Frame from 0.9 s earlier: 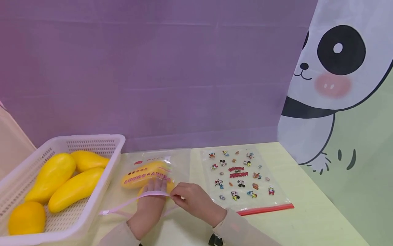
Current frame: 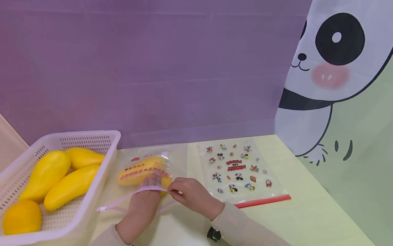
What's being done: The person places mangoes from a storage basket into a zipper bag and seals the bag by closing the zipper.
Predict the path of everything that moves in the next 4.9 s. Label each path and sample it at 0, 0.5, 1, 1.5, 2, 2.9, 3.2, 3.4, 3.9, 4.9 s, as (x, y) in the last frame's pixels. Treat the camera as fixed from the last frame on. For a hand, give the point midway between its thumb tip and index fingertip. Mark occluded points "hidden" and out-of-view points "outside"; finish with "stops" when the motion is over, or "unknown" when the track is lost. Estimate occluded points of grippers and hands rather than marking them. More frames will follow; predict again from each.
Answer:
yellow mango: (157, 183) (156, 183) (156, 186) (155, 186) (153, 190) stops
left hand: (153, 183) (153, 183) (151, 185) (151, 193) (152, 206) (127, 184) (115, 178) (104, 171) (86, 164) (76, 160)

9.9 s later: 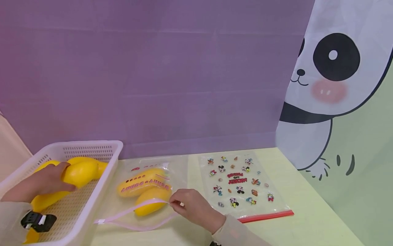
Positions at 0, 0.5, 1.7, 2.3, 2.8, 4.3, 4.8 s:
long yellow mango: hidden (69, 181) (81, 177) (101, 180) (119, 196) hidden hidden

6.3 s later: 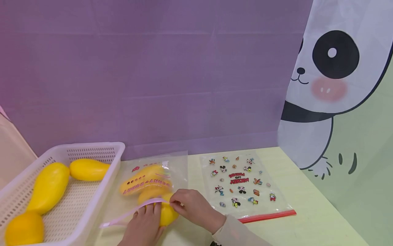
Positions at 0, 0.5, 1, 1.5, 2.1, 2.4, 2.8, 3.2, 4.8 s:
clear zipper bag with pink zip: (150, 189) (151, 188) (150, 187) (153, 186) (157, 186) (157, 186) (157, 186) (157, 186) (157, 190)
yellow mango: (142, 180) (142, 178) (140, 175) (142, 172) stops
yellow mango: (154, 195) (155, 190) (155, 186) (158, 181) (162, 178) stops
long yellow mango: (160, 215) (163, 206) (165, 201) (167, 196) (172, 195) (172, 195) (171, 195) stops
left hand: (158, 211) (162, 204) (163, 196) (165, 192) (169, 192) (169, 192) (168, 194) (166, 211) unknown
right hand: (166, 202) (166, 202) (168, 200) (175, 196) (179, 196) (180, 197) (180, 197) (180, 198) (184, 206)

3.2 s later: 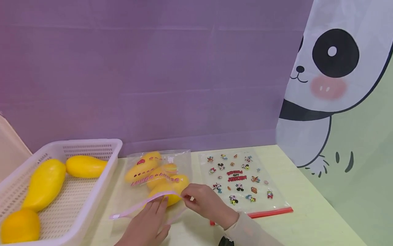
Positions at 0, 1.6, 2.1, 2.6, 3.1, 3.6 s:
right hand: (178, 196) (182, 204) (180, 205) (173, 207) (160, 211) (154, 214)

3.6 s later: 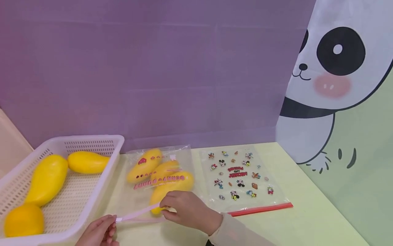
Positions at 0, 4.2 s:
right hand: (157, 209) (115, 215)

